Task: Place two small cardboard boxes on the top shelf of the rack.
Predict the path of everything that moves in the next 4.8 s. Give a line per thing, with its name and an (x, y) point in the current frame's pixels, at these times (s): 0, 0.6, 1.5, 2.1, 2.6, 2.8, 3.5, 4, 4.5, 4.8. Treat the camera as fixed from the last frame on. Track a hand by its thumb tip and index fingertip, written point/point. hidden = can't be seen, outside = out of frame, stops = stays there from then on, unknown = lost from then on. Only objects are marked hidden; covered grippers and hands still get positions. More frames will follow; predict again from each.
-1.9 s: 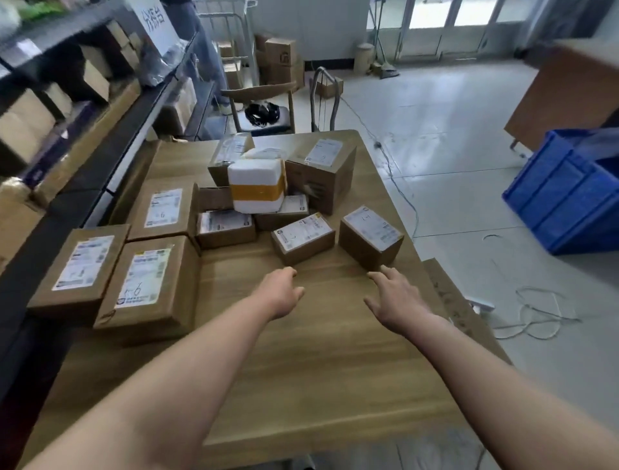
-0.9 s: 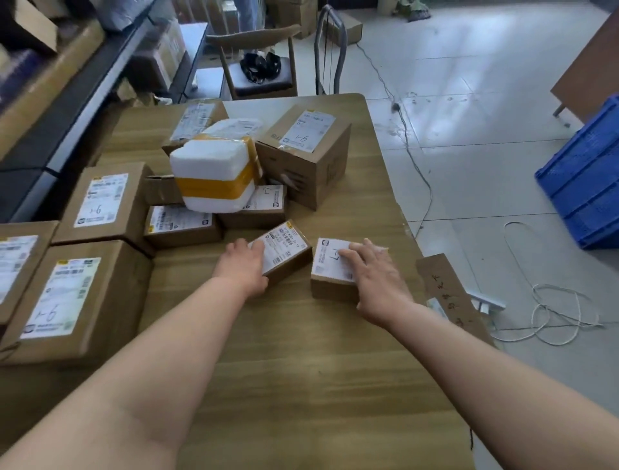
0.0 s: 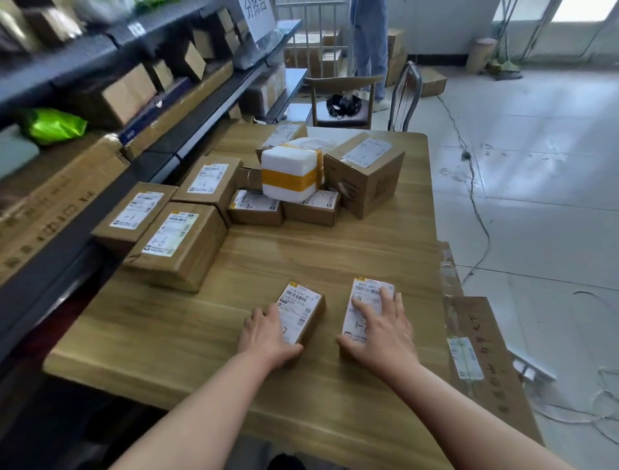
small cardboard box marked 1-7: (299, 313) (294, 316) (191, 410) (188, 397) (194, 372) (176, 386) hidden hidden hidden hidden
small cardboard box marked 1-7: (368, 314) (348, 302) (243, 405) (240, 378) (241, 350) (227, 358) outside hidden hidden hidden
left hand: (303, 345)/(274, 309) (303, 348)/(277, 313) (231, 437)/(190, 397) (227, 429)/(187, 383) (241, 381)/(194, 373) (217, 403)/(169, 389) unknown
right hand: (335, 337)/(351, 297) (335, 335)/(347, 290) (243, 453)/(252, 380) (248, 416)/(245, 356) (248, 391)/(244, 332) (239, 396)/(232, 338) outside unknown

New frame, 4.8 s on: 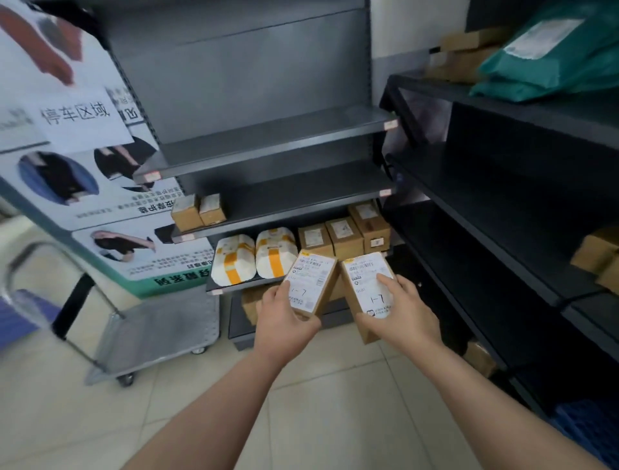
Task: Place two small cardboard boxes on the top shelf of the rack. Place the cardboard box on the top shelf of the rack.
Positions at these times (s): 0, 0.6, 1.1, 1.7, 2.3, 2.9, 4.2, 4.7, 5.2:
small cardboard box marked 1-7: (310, 284) (254, 219) (238, 200) (238, 197) (232, 195) (229, 197) hidden hidden hidden
small cardboard box marked 1-7: (369, 290) (294, 216) (269, 194) (261, 188) (251, 188) (249, 188) hidden hidden hidden
left hand: (314, 316)/(288, 278) (259, 239)/(236, 220) (247, 213)/(228, 204) (244, 212)/(243, 198) (235, 212)/(234, 193) (253, 221)/(256, 219) outside unknown
right hand: (358, 312)/(381, 271) (287, 231)/(304, 207) (261, 205)/(276, 188) (266, 200)/(256, 189) (258, 202)/(250, 182) (275, 223)/(278, 209) outside unknown

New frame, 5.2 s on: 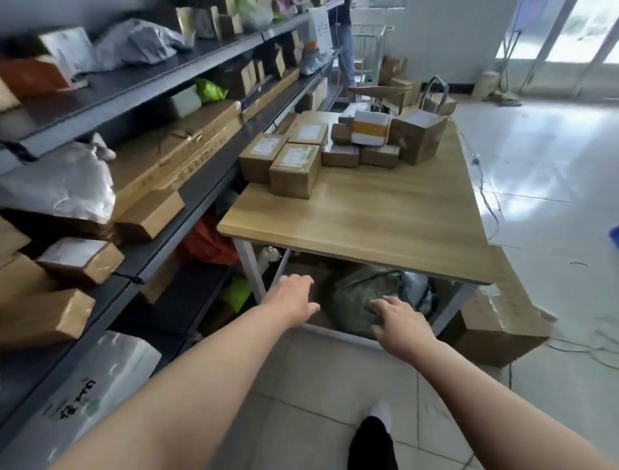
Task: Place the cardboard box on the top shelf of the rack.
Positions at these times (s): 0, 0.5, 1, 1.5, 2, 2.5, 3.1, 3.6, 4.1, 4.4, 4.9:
taped cardboard box marked 1-6: (295, 170) (295, 170) (295, 170) (295, 170) (297, 166) (325, 180) (346, 199) (346, 203) (347, 202) (344, 208) (330, 248)
left hand: (319, 302)/(312, 278) (336, 220)/(327, 207) (315, 188)/(307, 178) (282, 161)/(279, 153) (282, 167)/(283, 159) (314, 183)/(313, 173) (339, 202)/(331, 186) (339, 202)/(325, 183) (339, 203)/(325, 183) (341, 210)/(321, 194) (337, 260)/(299, 253)
right hand: (372, 323)/(370, 297) (383, 229)/(379, 215) (362, 203)/(360, 192) (306, 169)/(310, 161) (299, 169)/(300, 163) (334, 184)/(331, 178) (362, 201)/(358, 191) (357, 202)/(364, 185) (358, 200)/(364, 183) (361, 203)/(360, 185) (361, 238)/(344, 211)

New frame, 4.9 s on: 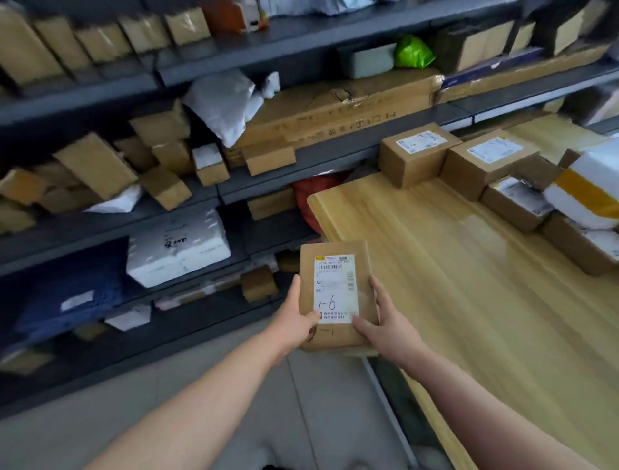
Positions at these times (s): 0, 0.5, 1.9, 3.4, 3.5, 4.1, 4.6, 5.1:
taped cardboard box marked 1-6: (336, 294) (69, 370) outside hidden hidden hidden hidden hidden
left hand: (316, 311)/(295, 273) (19, 427)/outside unknown
right hand: (351, 315)/(373, 272) (60, 402)/(70, 328) unknown

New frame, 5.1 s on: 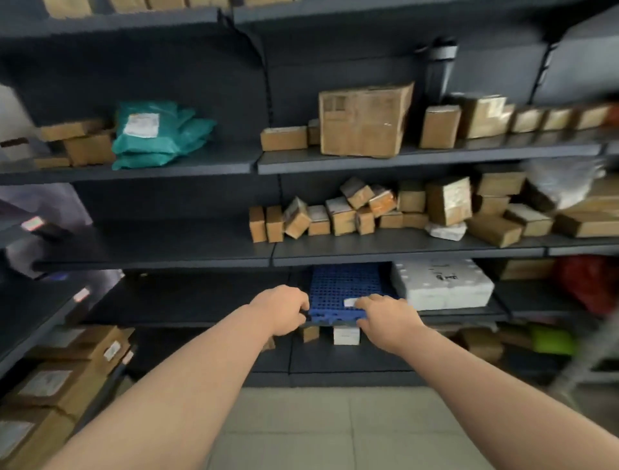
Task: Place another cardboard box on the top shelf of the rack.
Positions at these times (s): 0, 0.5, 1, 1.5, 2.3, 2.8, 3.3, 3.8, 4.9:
left hand: (304, 314)/(308, 305) (482, 271)/(484, 270) outside outside outside outside outside outside outside
right hand: (357, 313)/(355, 299) (531, 291)/(534, 287) outside outside outside outside outside outside outside

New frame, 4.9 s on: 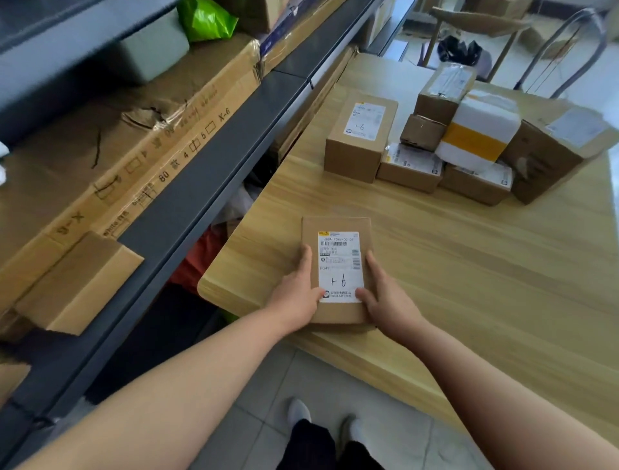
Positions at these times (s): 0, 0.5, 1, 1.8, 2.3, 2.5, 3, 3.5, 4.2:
plain cardboard box marked 1-6: (338, 270) (334, 287) (241, 414) hidden hidden hidden hidden hidden hidden
left hand: (322, 287)/(305, 240) (317, 306)/(294, 264) (232, 462)/(164, 435) unknown
right hand: (357, 289)/(369, 250) (356, 303)/(360, 259) (283, 426)/(261, 356) unknown

